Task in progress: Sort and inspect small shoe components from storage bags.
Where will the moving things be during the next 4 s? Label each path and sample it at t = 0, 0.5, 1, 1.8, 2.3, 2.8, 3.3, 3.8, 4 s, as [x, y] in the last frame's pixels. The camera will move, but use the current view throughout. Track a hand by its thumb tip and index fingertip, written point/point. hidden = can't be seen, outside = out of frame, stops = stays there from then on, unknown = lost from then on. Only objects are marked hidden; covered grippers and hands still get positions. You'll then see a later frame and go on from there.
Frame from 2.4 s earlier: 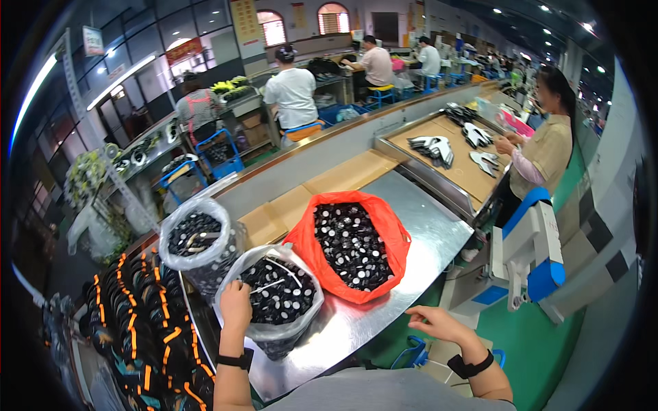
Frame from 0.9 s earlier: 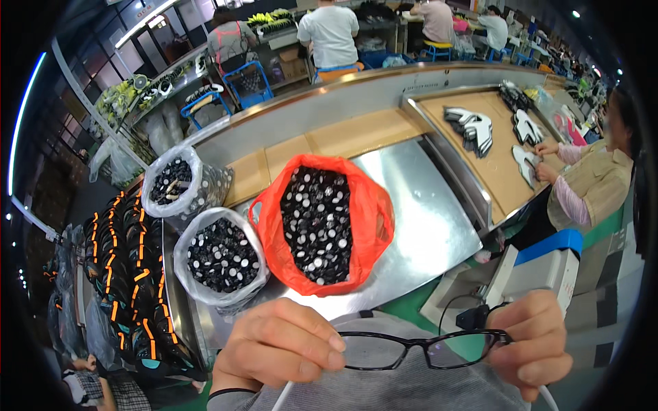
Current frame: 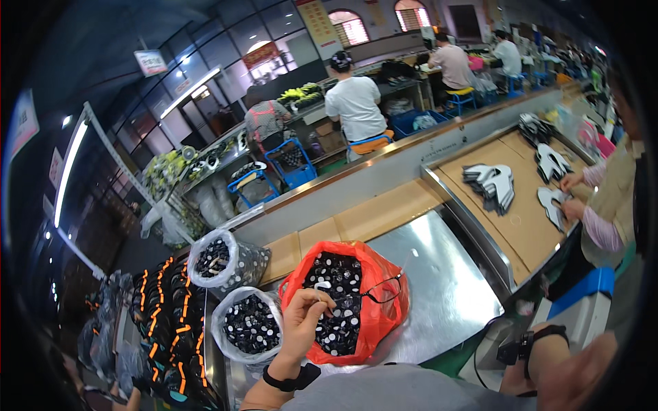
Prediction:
black-framed eyeglasses: [364, 296] [359, 293] [338, 286] [340, 365] hidden hidden hidden hidden hidden
left hand: [321, 303]/[322, 300] [326, 306]/[328, 301] [315, 304]/[315, 301] [268, 400]/[279, 394] outside outside [275, 360]/[272, 347] [284, 357]/[281, 346] [315, 336]/[315, 327]

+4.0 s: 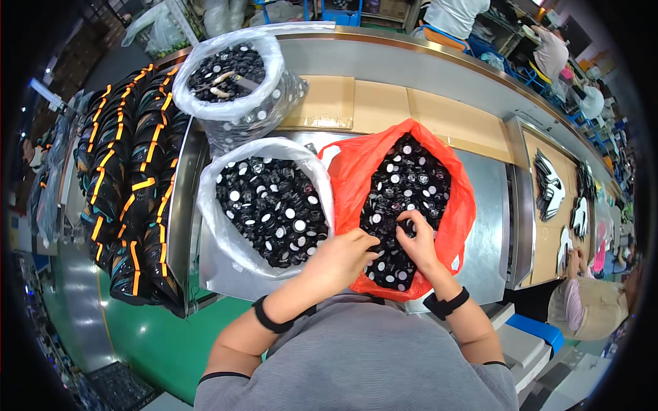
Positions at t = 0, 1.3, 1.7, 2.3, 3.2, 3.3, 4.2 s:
round black dial with white center: hidden [377, 237] [381, 228] [373, 234] [352, 238] [352, 238] hidden
left hand: [372, 258]/[375, 243] [376, 237]/[379, 218] [378, 232]/[381, 217] [358, 224]/[375, 220] [336, 237]/[350, 224] [336, 237]/[350, 224] [326, 240]/[322, 219]
right hand: [401, 229]/[402, 219] [385, 251]/[393, 235] [393, 243]/[398, 226] [373, 244]/[386, 234] [354, 247]/[363, 236] [353, 247]/[363, 236] [363, 221]/[342, 227]

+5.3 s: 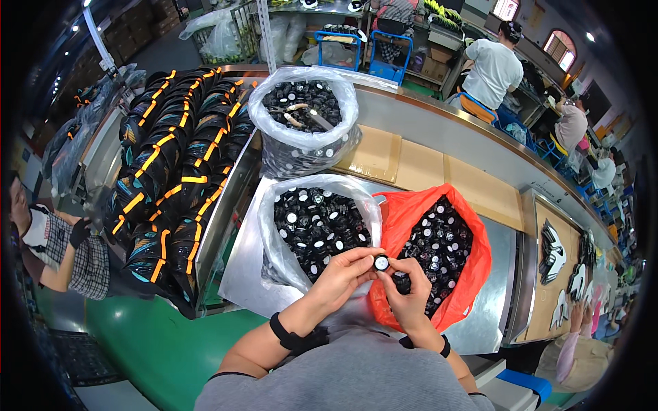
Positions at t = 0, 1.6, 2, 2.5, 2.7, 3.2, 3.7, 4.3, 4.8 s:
round black dial with white center: hidden [388, 264] [372, 258] [376, 255] [372, 257] [378, 257] [375, 263] [380, 261] [379, 260]
left hand: [370, 259]/[383, 252] [354, 252]/[352, 232] [374, 261]/[373, 247] [367, 252]/[373, 247] [363, 250]/[376, 247] [361, 255]/[373, 249] [363, 252]/[382, 252] [367, 262]/[375, 251] [366, 263]/[374, 253]
right hand: [381, 273]/[390, 263] [369, 267]/[387, 236] [373, 269]/[396, 235] [376, 264]/[384, 253] [375, 266]/[382, 256] [376, 266]/[385, 255] [375, 271]/[385, 259] [377, 268]/[389, 262] [376, 267]/[389, 263]

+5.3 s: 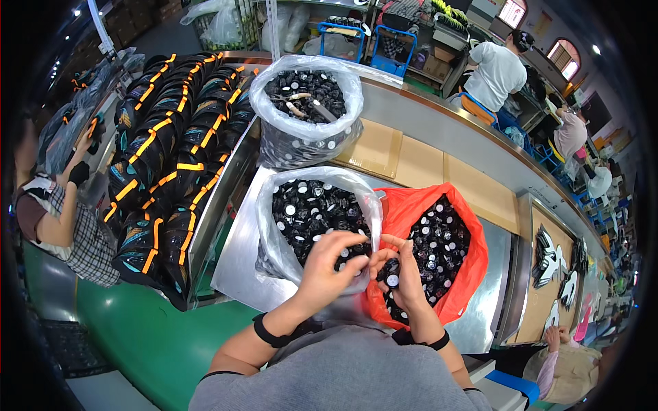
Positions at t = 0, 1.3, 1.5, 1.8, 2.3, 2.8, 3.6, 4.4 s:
round black dial with white center: [392, 267] [374, 254] [373, 254] [369, 250] hidden hidden hidden hidden
round black dial with white center: hidden hidden hidden hidden [373, 267] [369, 255] [377, 255] hidden
left hand: [363, 260]/[363, 237] [362, 252]/[374, 245] [361, 252]/[373, 245] [356, 251]/[363, 237] [372, 270]/[382, 253] [363, 251]/[371, 244] [364, 250]/[383, 246] [384, 282]/[389, 260]
right hand: [408, 240]/[383, 237] [374, 263]/[383, 254] [372, 263]/[382, 255] [372, 259]/[382, 248] [389, 246]/[372, 246] [368, 266]/[376, 251] [374, 264]/[384, 255] [413, 233]/[386, 237]

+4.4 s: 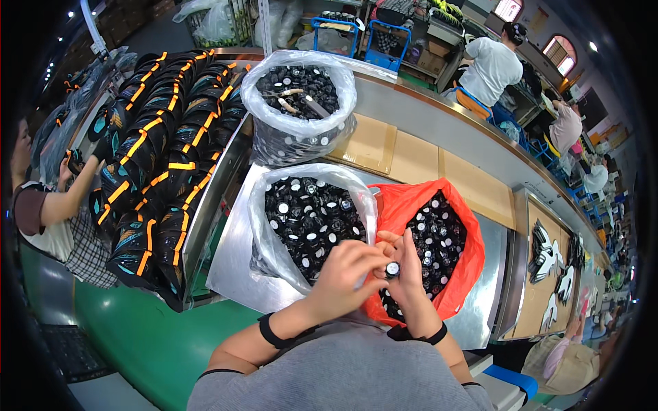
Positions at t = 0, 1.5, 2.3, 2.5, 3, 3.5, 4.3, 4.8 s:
round black dial with white center: [392, 269] [374, 254] [375, 253] [372, 255] [372, 252] [368, 250] hidden hidden
round black dial with white center: hidden hidden hidden hidden hidden hidden [376, 263] [367, 249]
left hand: [379, 280]/[385, 258] [354, 245]/[374, 243] [357, 246]/[376, 244] [361, 248]/[378, 242] [359, 253]/[371, 241] [355, 253]/[364, 240] [378, 267]/[380, 252] [366, 250]/[371, 239]
right hand: [409, 230]/[381, 234] [370, 263]/[380, 250] [371, 264]/[383, 251] [370, 264]/[381, 251] [370, 261]/[382, 251] [365, 259]/[377, 250] [398, 239]/[385, 232] [367, 260]/[376, 248]

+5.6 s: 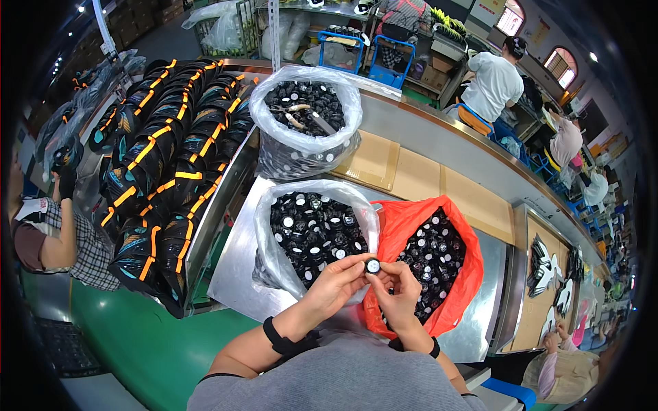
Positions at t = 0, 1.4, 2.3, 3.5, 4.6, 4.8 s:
round black dial with white center: hidden [394, 307] [382, 274] [378, 275] [379, 272] [374, 268]
left hand: [360, 264]/[374, 257] [389, 311]/[397, 300] [378, 277]/[385, 264] [368, 266]/[386, 264] [365, 271]/[381, 261] [361, 266]/[372, 253]
right hand: [370, 275]/[380, 268] [433, 268]/[431, 267] [391, 288]/[397, 267] [375, 282]/[390, 273] [375, 281]/[390, 271] [386, 270]/[389, 267]

